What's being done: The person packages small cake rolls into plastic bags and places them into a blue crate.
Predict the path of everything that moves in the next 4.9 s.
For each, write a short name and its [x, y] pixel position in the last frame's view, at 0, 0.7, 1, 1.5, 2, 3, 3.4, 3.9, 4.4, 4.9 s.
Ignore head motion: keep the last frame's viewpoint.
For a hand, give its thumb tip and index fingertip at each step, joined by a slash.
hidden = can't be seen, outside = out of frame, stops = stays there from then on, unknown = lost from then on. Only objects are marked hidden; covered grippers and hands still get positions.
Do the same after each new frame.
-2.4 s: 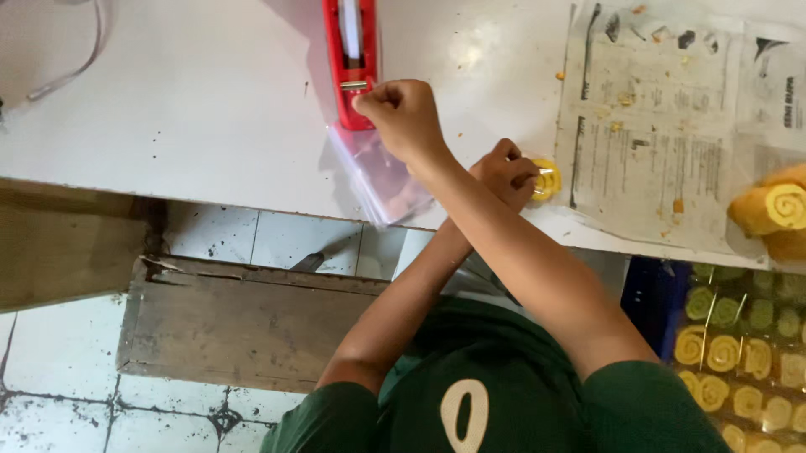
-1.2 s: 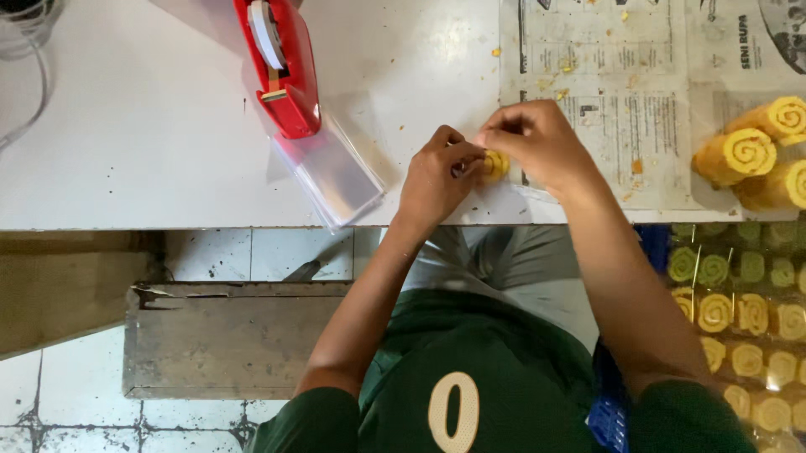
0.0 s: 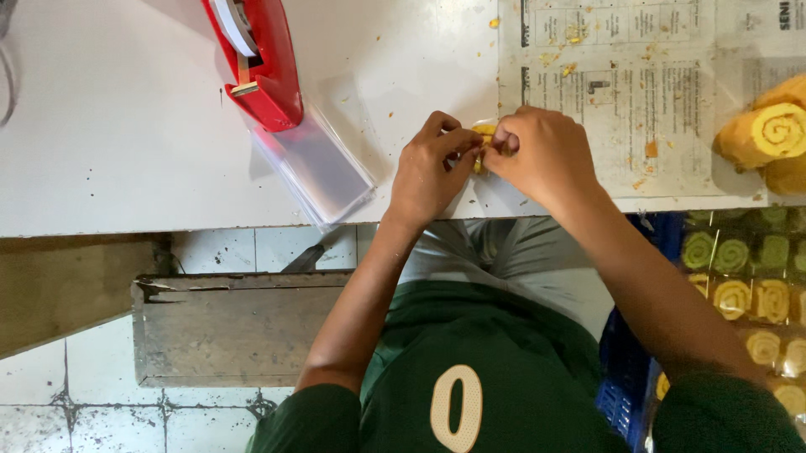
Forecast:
yellow cake roll in clear wrapper: [484, 143] [499, 150] [684, 229] outside outside hidden hidden hidden hidden hidden
clear plastic wrapper: hidden hidden hidden hidden hidden hidden hidden [299, 174] [502, 191] [522, 153]
left hand: [472, 153]/[477, 142] [469, 154]/[465, 110] [529, 204]/[513, 143] [741, 389]/[760, 357] outside [670, 303]/[677, 292] [334, 201]/[320, 180] [310, 182]/[309, 179] [456, 215]/[476, 215] [467, 155]/[496, 121]
right hand: [489, 154]/[501, 151] [487, 165]/[506, 136] [543, 205]/[573, 167] outside outside [710, 272]/[717, 263] [498, 201]/[500, 186] [490, 183]/[497, 170] [561, 161]/[544, 122] [574, 127]/[612, 90]

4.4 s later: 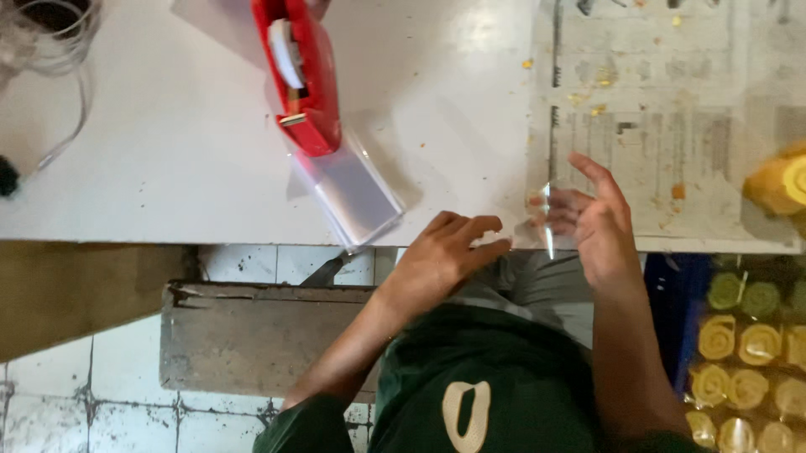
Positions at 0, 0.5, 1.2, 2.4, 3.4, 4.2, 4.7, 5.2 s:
yellow spiral cake roll: [791, 180] [791, 180] outside [542, 181] [545, 185] [542, 185] [545, 187] [549, 184]
clear plastic wrapper: [534, 221] [553, 186] [544, 180] [544, 187] [556, 191] [548, 188] [550, 188] [555, 183]
left hand: [489, 242]/[509, 244] [500, 185]/[530, 154] [505, 186]/[520, 158] [500, 175]/[513, 142] [538, 215]/[542, 161] [526, 184]/[521, 144] [513, 181]/[520, 157] [525, 185]/[527, 162]
right hand: [594, 196]/[576, 157] [606, 163]/[645, 130] [775, 189]/outside [526, 205]/[571, 148] [584, 198]/[618, 159] [561, 207]/[566, 176] [569, 203]/[572, 179] [566, 208]/[560, 195]

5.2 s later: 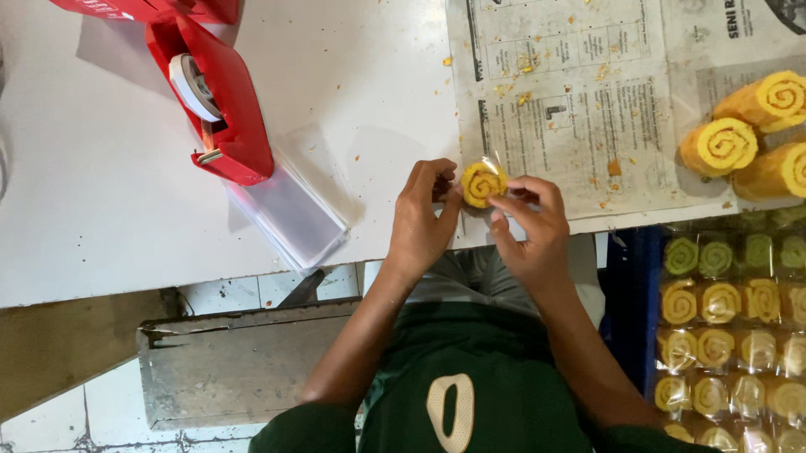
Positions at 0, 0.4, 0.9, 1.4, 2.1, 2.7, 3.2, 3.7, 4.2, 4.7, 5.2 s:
yellow spiral cake roll: [484, 184] [484, 186] [483, 188] [483, 187] [482, 188] [480, 187] [493, 184] [504, 176] [506, 175] [491, 183] [487, 187]
clear plastic wrapper: [485, 184] [484, 188] [483, 189] [483, 188] [482, 189] [480, 188] [493, 185] [504, 176] [506, 175] [491, 183] [487, 187]
left hand: [457, 189]/[454, 167] [459, 189]/[455, 169] [459, 188]/[456, 168] [468, 191]/[468, 175] [467, 193]/[475, 183] [468, 195]/[476, 183] [449, 188]/[448, 185] [499, 188]/[488, 192] [499, 183]/[495, 178] [477, 193]/[478, 188] [477, 190]/[479, 180]
right hand: [500, 207]/[491, 196] [516, 196]/[506, 192] [501, 199]/[505, 175] [492, 200]/[488, 185] [498, 191]/[491, 180] [499, 184]/[496, 173] [233, 151]/[235, 147] [186, 149]/[193, 148] [223, 171]/[229, 179] [351, 212]/[338, 172] [499, 198]/[514, 159]

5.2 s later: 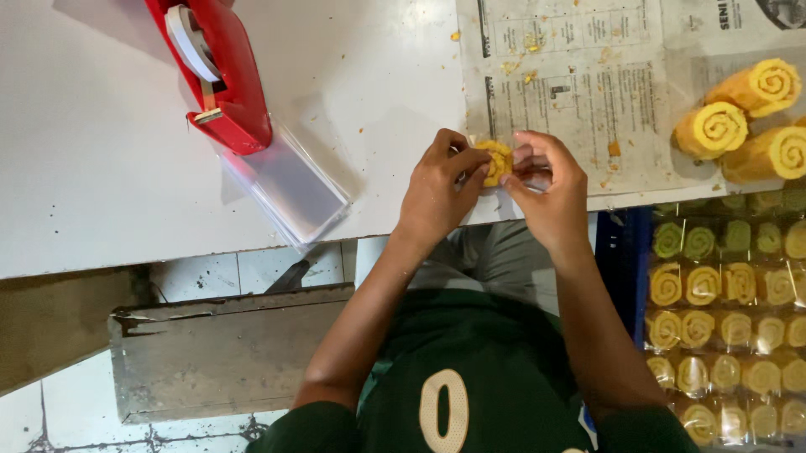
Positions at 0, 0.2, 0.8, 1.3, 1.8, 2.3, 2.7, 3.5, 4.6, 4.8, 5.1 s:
yellow spiral cake roll: [494, 164] [494, 163] [491, 163] [491, 162] [492, 162] [490, 160] [489, 160] [491, 160] [796, 415] [784, 407] [787, 407]
clear plastic wrapper: [494, 164] [497, 162] [491, 164] [491, 164] [492, 164] [490, 161] [489, 161] [493, 162] [797, 419] [784, 407] [787, 407]
left hand: [483, 166]/[486, 157] [483, 168]/[485, 157] [482, 174]/[485, 157] [485, 175]/[484, 152] [485, 174]/[483, 151] [484, 174]/[483, 152] [485, 173]/[483, 151] [483, 176]/[483, 146] [743, 424]/[768, 407] [759, 426]/[792, 416] [758, 419]/[805, 410]
right hand: [505, 176]/[521, 136] [512, 167]/[520, 142] [503, 166]/[500, 157] [506, 167]/[510, 120] [501, 166]/[513, 114] [499, 169]/[508, 118] [497, 169]/[507, 116] [491, 176]/[510, 148] outside [800, 417]/outside outside

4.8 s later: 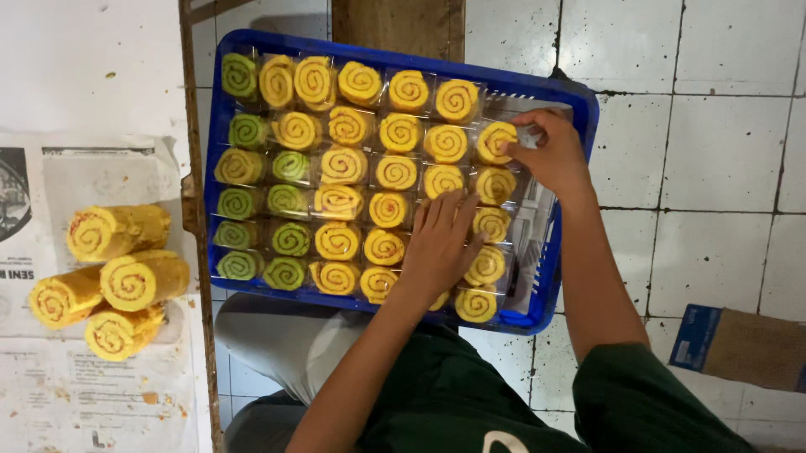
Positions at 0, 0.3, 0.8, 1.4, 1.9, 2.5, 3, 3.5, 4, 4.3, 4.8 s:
yellow spiral cake roll: [497, 142] [495, 145] [477, 177] [477, 177] [477, 177] [477, 177] [477, 177] [477, 177] [477, 177] hidden hidden
yellow spiral cake roll: [113, 335] [113, 335] [113, 335] [113, 335] [113, 335] [113, 335] [113, 335] [119, 341] outside outside outside
clear plastic wrapper: [497, 142] [495, 145] [477, 177] [477, 177] [477, 177] [477, 177] [477, 177] [477, 177] [477, 177] hidden hidden
left hand: [484, 232]/[476, 199] [480, 225]/[471, 184] [292, 414]/[280, 391] outside outside outside outside outside outside outside outside
right hand: [502, 144]/[510, 125] [503, 145]/[488, 121] [300, 300]/[297, 282] outside outside outside outside [142, 360]/[58, 333] outside/[32, 452] outside outside

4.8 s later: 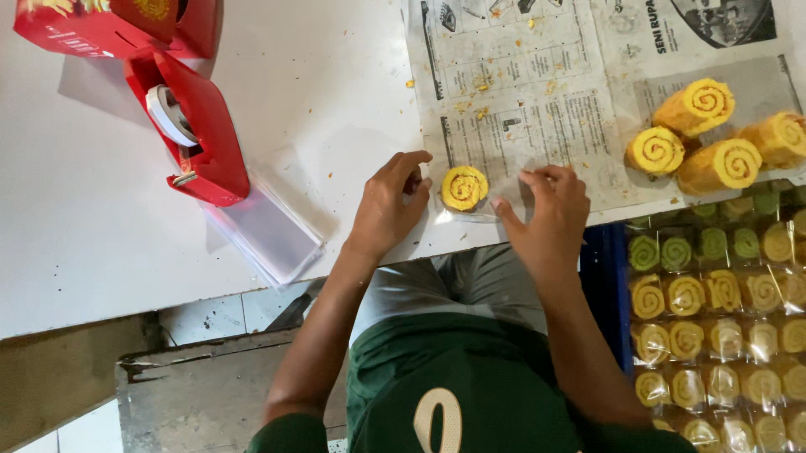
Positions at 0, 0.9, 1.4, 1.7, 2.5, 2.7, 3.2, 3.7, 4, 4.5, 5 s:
yellow spiral cake roll: [463, 189] [458, 186] [456, 185] [456, 184] [451, 185] [452, 186] [454, 182] [451, 182] [455, 183] [441, 185] [485, 179]
clear plastic wrapper: [466, 199] [461, 193] [457, 193] [457, 191] [451, 185] [452, 186] [454, 183] [451, 184] [456, 184] [441, 185] [486, 180]
left hand: [423, 183]/[428, 159] [431, 179]/[443, 155] [416, 191]/[403, 155] [416, 188]/[413, 163] [443, 188]/[442, 176] [434, 186]/[443, 172] [444, 183]/[446, 173] [445, 187]/[445, 178] [431, 186]/[432, 177] [429, 190]/[425, 199] [479, 184]/[477, 181]
right hand: [499, 202]/[522, 179] [478, 197]/[479, 178] [473, 196]/[467, 181] [489, 202]/[472, 195] [464, 184]/[462, 168] [471, 182]/[461, 169] [471, 177]/[466, 168] [464, 174]/[468, 152] [287, 173]/[285, 166] [176, 161]/[184, 166] [199, 196]/[201, 200]

